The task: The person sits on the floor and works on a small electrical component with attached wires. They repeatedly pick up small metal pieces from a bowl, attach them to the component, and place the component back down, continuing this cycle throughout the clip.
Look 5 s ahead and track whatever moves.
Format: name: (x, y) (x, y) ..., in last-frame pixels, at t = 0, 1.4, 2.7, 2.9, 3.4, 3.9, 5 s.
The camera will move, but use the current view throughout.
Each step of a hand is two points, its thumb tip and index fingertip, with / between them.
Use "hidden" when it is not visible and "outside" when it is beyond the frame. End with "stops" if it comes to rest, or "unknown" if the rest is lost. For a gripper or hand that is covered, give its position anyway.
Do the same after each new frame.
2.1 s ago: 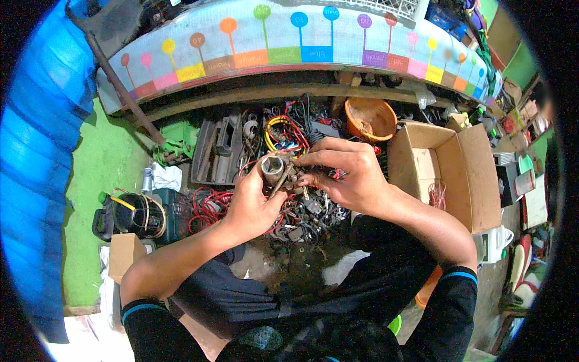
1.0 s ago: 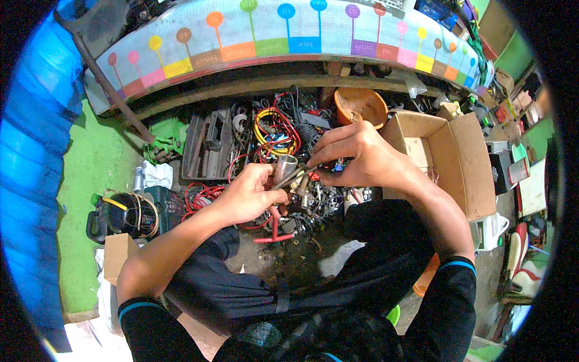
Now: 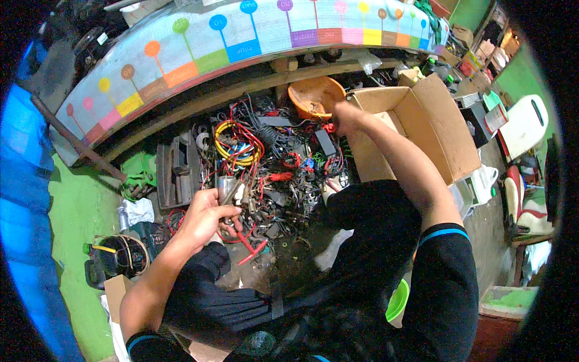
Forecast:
red T-handle socket wrench with a cluster of metal bits: (230, 201) (224, 199) (210, 178) (213, 175) (227, 174) (229, 173) (223, 197)
short rusty metal bit: hidden hidden hidden (231, 165) (249, 163) (251, 160) hidden
left hand: (239, 209)/(242, 204) (233, 196)/(235, 201) (207, 178)/(212, 184) (213, 177)/(217, 180) (230, 176)/(232, 176) (232, 171)/(236, 179) (226, 193)/(224, 204)
right hand: (340, 131)/(340, 126) (277, 118)/(276, 112) (248, 174)/(240, 138) (244, 191)/(236, 153) (261, 172)/(251, 155) (275, 171)/(248, 151) (320, 144)/(313, 141)

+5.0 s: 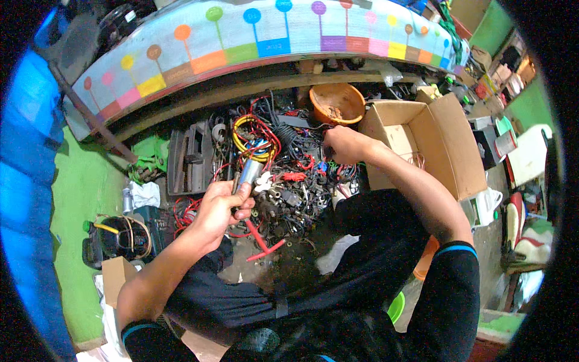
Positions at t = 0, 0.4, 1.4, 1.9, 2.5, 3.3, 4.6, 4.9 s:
red T-handle socket wrench with a cluster of metal bits: (248, 188) (252, 184) (237, 172) (264, 153) (274, 124) (277, 124) (272, 133) (278, 137)
small dark metal pin: hidden hidden hidden hidden hidden (303, 124) (292, 132) hidden
left hand: (251, 184)/(248, 195) (255, 181)/(253, 191) (239, 168)/(239, 177) (266, 153)/(263, 163) (274, 120)/(275, 129) (280, 125)/(280, 132) (271, 130)/(273, 140) (278, 134)/(279, 145)
right hand: (342, 149)/(334, 145) (358, 96)/(360, 84) (354, 80)/(349, 80) (353, 107)/(353, 100) (312, 127)/(310, 107) (305, 127)/(307, 121) (298, 138)/(303, 134) (298, 141)/(293, 124)

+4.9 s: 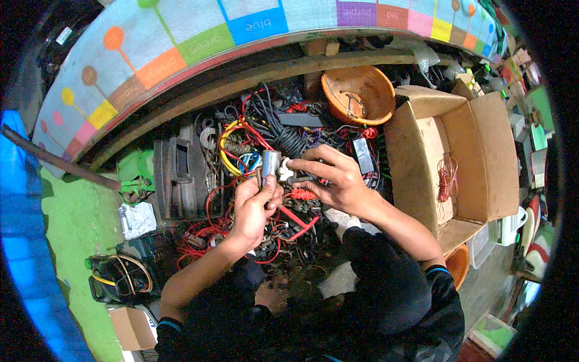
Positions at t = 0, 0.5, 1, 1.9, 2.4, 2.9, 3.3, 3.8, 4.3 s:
red T-handle socket wrench with a cluster of metal bits: (273, 177) (253, 173) (261, 174) (253, 179) (263, 187) (273, 188) (273, 190) (255, 192) (275, 204)
small brass-coloured bit: hidden (323, 161) (355, 112) (354, 120) (376, 96) hidden hidden hidden hidden
small silver metal piece: hidden hidden hidden hidden hidden hidden (289, 190) (324, 178) hidden
left hand: (272, 173)/(275, 189) (250, 170)/(257, 180) (254, 173)/(262, 181) (242, 178)/(248, 189) (249, 177)/(279, 180) (249, 174)/(278, 180) (269, 182)/(277, 191) (240, 177)/(270, 184) (248, 181)/(285, 201)
right hand: (303, 186)/(295, 162) (326, 161)/(330, 155) (349, 126)/(350, 113) (368, 134)/(369, 126) (372, 105)/(377, 95) (287, 202)/(297, 180) (293, 201)/(301, 192) (330, 178)/(330, 171) (362, 100)/(367, 90)

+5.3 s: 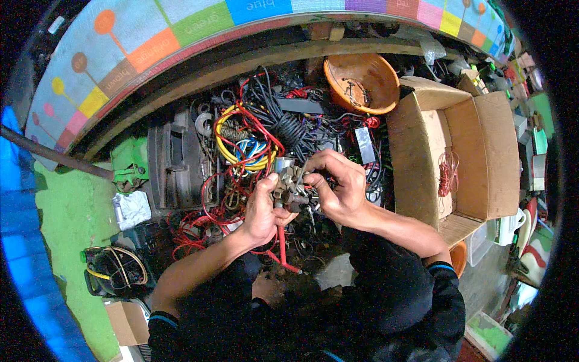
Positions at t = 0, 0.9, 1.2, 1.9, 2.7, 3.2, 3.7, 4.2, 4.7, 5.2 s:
red T-handle socket wrench with a cluster of metal bits: (286, 192) (268, 187) (276, 190) (278, 191) (284, 194) (285, 201) (286, 200) (296, 207) (300, 207) (303, 211)
dark metal bolt: (304, 178) (367, 104) hidden hidden hidden hidden hidden hidden hidden hidden
left hand: (270, 172)/(295, 193) (254, 173)/(277, 197) (262, 170)/(284, 194) (265, 174)/(294, 191) (270, 172)/(284, 205) (277, 175)/(295, 209) (279, 177)/(295, 211) (282, 179)/(299, 219) (286, 179)/(301, 221) (290, 185)/(306, 224)
right hand: (316, 171)/(314, 167) (368, 93)/(368, 94) (330, 151)/(327, 143) (298, 194)/(294, 172) (326, 181)/(315, 180) (306, 196)/(300, 182) (305, 194)/(299, 181) (322, 188)/(316, 182) (331, 185)/(323, 182) (337, 185)/(326, 187)

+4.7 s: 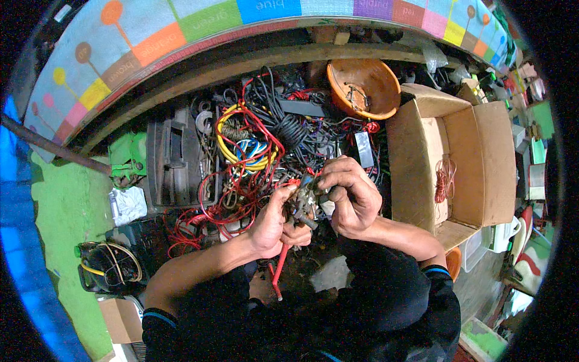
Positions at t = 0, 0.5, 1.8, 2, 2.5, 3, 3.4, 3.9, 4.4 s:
red T-handle socket wrench with a cluster of metal bits: (300, 208) (304, 212) (289, 192) (286, 194) (283, 190) (290, 196) (263, 188) (281, 197) (284, 201)
left hand: (287, 179)/(301, 222) (291, 186)/(306, 225) (283, 176)/(300, 200) (276, 177)/(294, 197) (276, 178)/(290, 203) (283, 183)/(294, 210) (249, 173)/(270, 199) (265, 179)/(287, 210) (273, 180)/(296, 211)
right hand: (333, 186)/(325, 183) (339, 187)/(329, 188) (320, 190)/(311, 184) (385, 136)/(382, 132) (370, 92)/(378, 83) (325, 183)/(309, 170) (357, 146)/(355, 135) (351, 117)/(353, 101) (311, 197)/(302, 174)

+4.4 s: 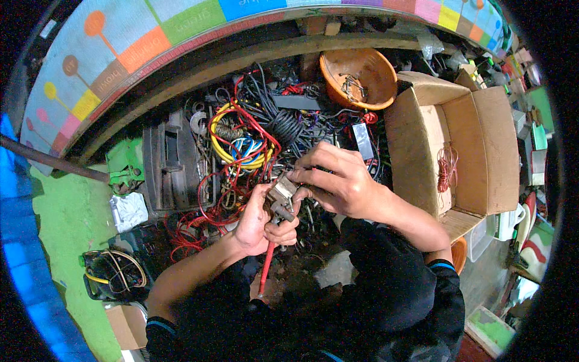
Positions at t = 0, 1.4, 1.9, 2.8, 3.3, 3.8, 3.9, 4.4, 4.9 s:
red T-handle socket wrench with a cluster of metal bits: (280, 201) (299, 204) (300, 193) (292, 207) (277, 193) (276, 186) (275, 188) (279, 194) (290, 200)
small bent metal rod: hidden (312, 183) (312, 168) (307, 186) (347, 112) hidden hidden hidden hidden
left hand: (269, 179)/(294, 211) (283, 186)/(306, 220) (286, 180)/(301, 210) (277, 189)/(288, 221) (261, 179)/(291, 206) (264, 173)/(290, 194) (263, 174)/(287, 194) (287, 192)/(283, 214) (302, 208)/(298, 212)
right hand: (308, 195)/(297, 173) (319, 175)/(320, 175) (317, 162)/(317, 162) (313, 196)/(319, 191) (359, 116)/(361, 119) (308, 190)/(322, 166) (301, 205)/(317, 179) (308, 210)/(314, 197) (323, 210)/(340, 215)

